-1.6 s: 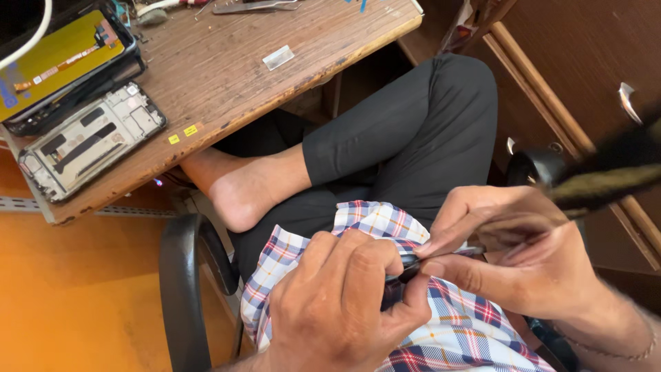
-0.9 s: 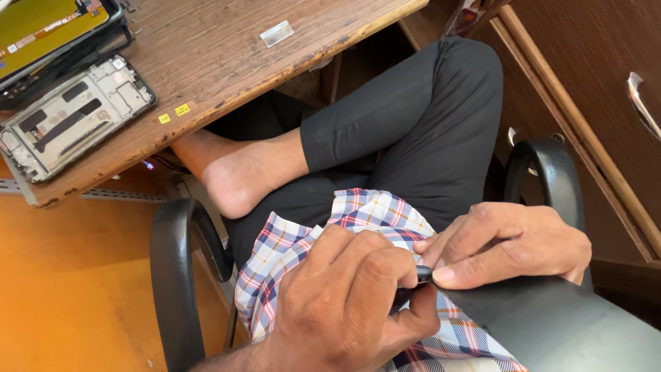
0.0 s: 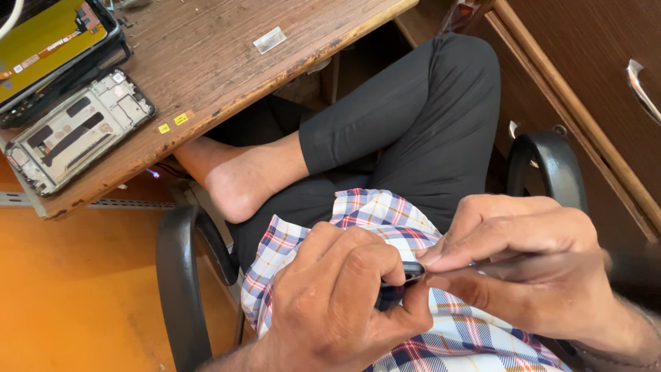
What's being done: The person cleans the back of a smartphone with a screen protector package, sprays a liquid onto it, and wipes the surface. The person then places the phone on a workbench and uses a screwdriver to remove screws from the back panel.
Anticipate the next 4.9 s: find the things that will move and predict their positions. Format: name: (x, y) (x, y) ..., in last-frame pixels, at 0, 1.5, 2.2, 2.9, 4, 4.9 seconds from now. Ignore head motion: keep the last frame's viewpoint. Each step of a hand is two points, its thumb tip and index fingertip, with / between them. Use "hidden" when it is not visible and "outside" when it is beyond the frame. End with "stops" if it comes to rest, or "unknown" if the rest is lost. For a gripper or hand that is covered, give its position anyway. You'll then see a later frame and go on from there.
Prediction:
black smartphone: (403, 277) (409, 270) (394, 258) (372, 262) (357, 262) (338, 263)
grey phone back cover: (390, 298) (399, 289) (378, 279) (360, 280) (348, 277) (328, 284)
black and gold screen protector sheet: (558, 269) (566, 280) (574, 152) (528, 130) (464, 169) (468, 237)
left hand: (415, 269)/(391, 267) (416, 264)/(394, 271) (410, 267)/(374, 255) (351, 251)/(345, 226) (343, 249)/(332, 230) (338, 251)/(299, 238)
right hand: (449, 287)/(436, 261) (456, 277)/(450, 253) (463, 242)/(467, 212) (418, 230)/(424, 201) (393, 260)/(392, 235) (383, 302)/(389, 282)

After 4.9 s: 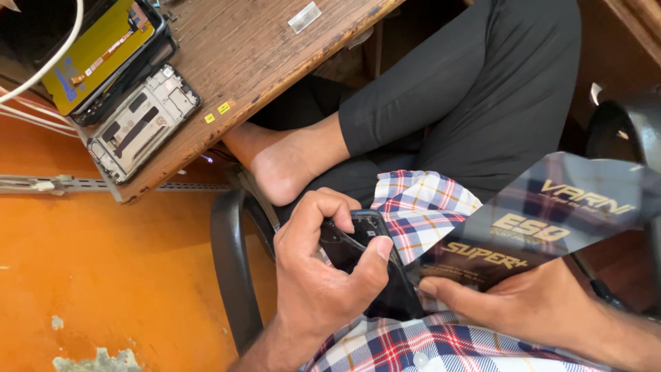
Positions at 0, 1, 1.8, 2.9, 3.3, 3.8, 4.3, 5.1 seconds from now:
black smartphone: (380, 253) (355, 251) (363, 237) (374, 222) (374, 224) (375, 230) (384, 231) (381, 230)
grey phone back cover: (370, 274) (349, 272) (356, 251) (352, 233) (350, 236) (364, 241) (373, 242) (372, 244)
black and gold screen protector sheet: (532, 225) (525, 217) (456, 172) (495, 164) (497, 167) (468, 171) (400, 198) (421, 207)
left hand: (381, 240)/(340, 227) (345, 249)/(313, 230) (339, 189)/(313, 200) (375, 224)/(319, 191) (368, 231)/(316, 190) (371, 231)/(319, 196) (384, 240)/(333, 206) (389, 242)/(338, 201)
right hand: (430, 291)/(437, 272) (433, 298)/(435, 280) (423, 275)/(414, 238) (444, 258)/(440, 235) (445, 268)/(442, 245) (437, 262)/(433, 246) (404, 258)/(447, 256) (396, 251)/(399, 226)

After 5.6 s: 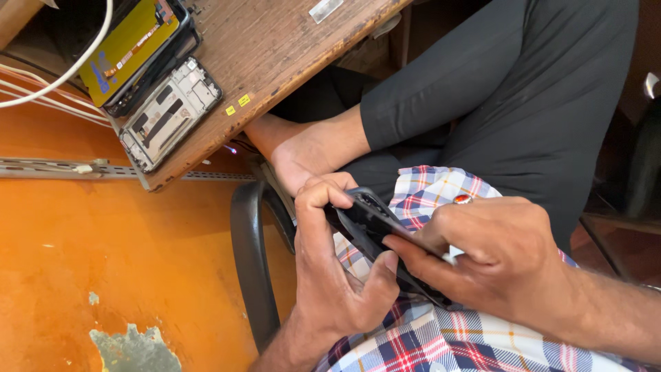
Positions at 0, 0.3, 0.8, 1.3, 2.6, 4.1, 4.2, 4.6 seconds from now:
black smartphone: (384, 236) (390, 236) (391, 242) (392, 241) (388, 231) (322, 140) (317, 126) (387, 121)
grey phone back cover: (372, 251) (376, 250) (374, 249) (375, 248) (372, 247) (349, 187) (352, 186) (336, 186)
black and gold screen protector sheet: (413, 236) (403, 170) (409, 167) (431, 170) (433, 162) (329, 3) stops
left hand: (387, 257)/(344, 202) (388, 254)/(346, 198) (385, 256)/(346, 196) (386, 254)/(350, 195) (388, 259)/(353, 190) (300, 143)/(288, 110) (298, 132)/(286, 95) (264, 97)/(268, 65)
right hand: (400, 252)/(426, 241) (398, 247)/(417, 227) (393, 246)/(402, 226) (405, 248)/(406, 221) (396, 234)/(403, 215) (360, 92)/(362, 70) (362, 148)/(345, 126) (412, 145)/(391, 127)

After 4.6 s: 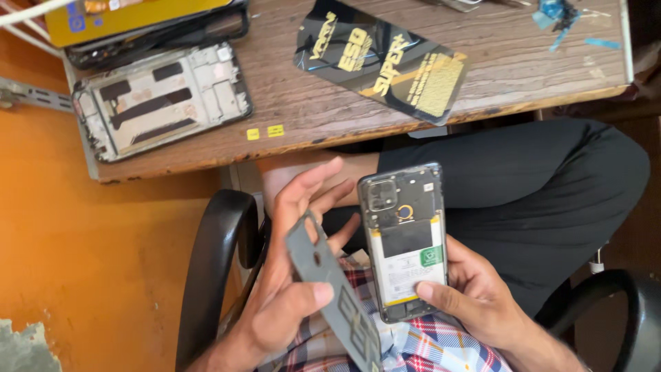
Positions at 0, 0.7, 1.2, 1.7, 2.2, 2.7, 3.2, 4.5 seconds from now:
black smartphone: (405, 242) (477, 194) (490, 175) (428, 216) (309, 208) (293, 199) (296, 189) (297, 218)
grey phone back cover: (333, 295) (311, 258) (361, 75) (370, 84) (370, 84) (370, 84) (376, 76) (147, 88)
left hand: (337, 289)/(325, 171) (315, 195)/(333, 190) (358, 30)/outside (415, 228)/(399, 169) (259, 212)/(320, 171) (234, 203)/(308, 166) (244, 198)/(312, 154) (263, 226)/(314, 180)
right hand: (424, 289)/(404, 244) (500, 247)/(473, 197) (501, 217)/(478, 174) (446, 261)/(425, 215) (419, 155)/(437, 107) (410, 142)/(440, 89) (401, 128)/(417, 53) (224, 86)/(161, 41)

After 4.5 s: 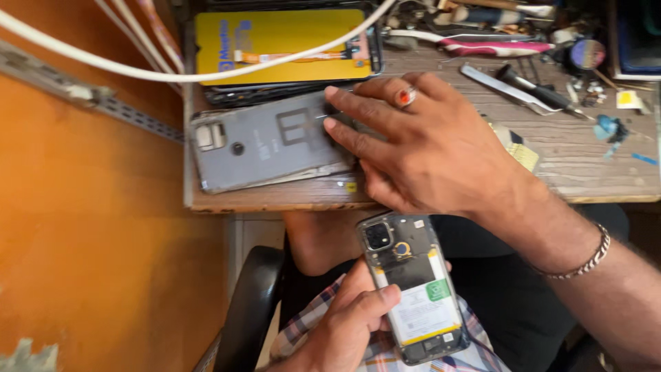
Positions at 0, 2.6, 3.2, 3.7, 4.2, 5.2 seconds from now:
black smartphone: (412, 286) (467, 205) (575, 161) (627, 189) (550, 178) (542, 164)
grey phone back cover: (274, 141) (329, 134) stops
left hand: (390, 293)/(417, 249) (436, 232)/(437, 169) (519, 261)/(514, 163) (441, 204)/(476, 158) (443, 232)/(468, 192) (442, 171)/(458, 131)
right hand: (377, 163)/(342, 121) outside (570, 239)/(641, 155) (610, 255)/outside (575, 238)/(628, 174) (582, 228)/(574, 154)

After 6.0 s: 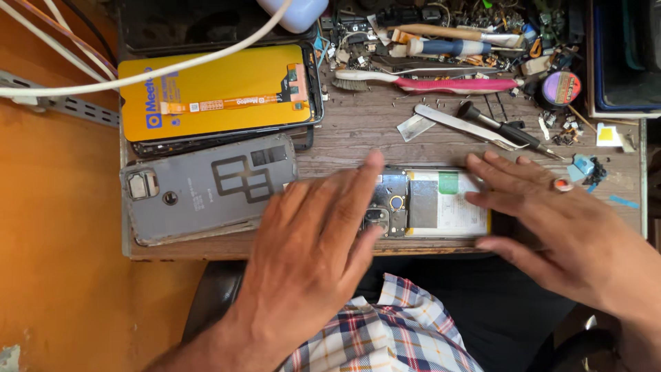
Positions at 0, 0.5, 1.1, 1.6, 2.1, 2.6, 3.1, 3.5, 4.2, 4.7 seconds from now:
black precision screwdriver: (508, 130) (498, 122) (654, 127) (615, 172) (599, 189) (601, 188) (586, 196) (594, 202) (510, 182) (498, 172)
left hand: (377, 243)/(367, 165) (402, 271)/(335, 174) (388, 259)/(330, 156) (361, 254)/(304, 151) (355, 252)/(302, 147) (357, 254)/(304, 148) (358, 256)/(307, 146) (358, 255)/(311, 150) (362, 248)/(327, 153) (368, 246)/(335, 150)
right hand: (483, 243)/(480, 189) (490, 132)/(495, 107) (598, 152)/outside (592, 184)/outside (564, 193)/outside (576, 197)/outside (555, 196)/(660, 218) (552, 205)/(632, 218) (501, 188)/(505, 163) (512, 169)/(498, 157)

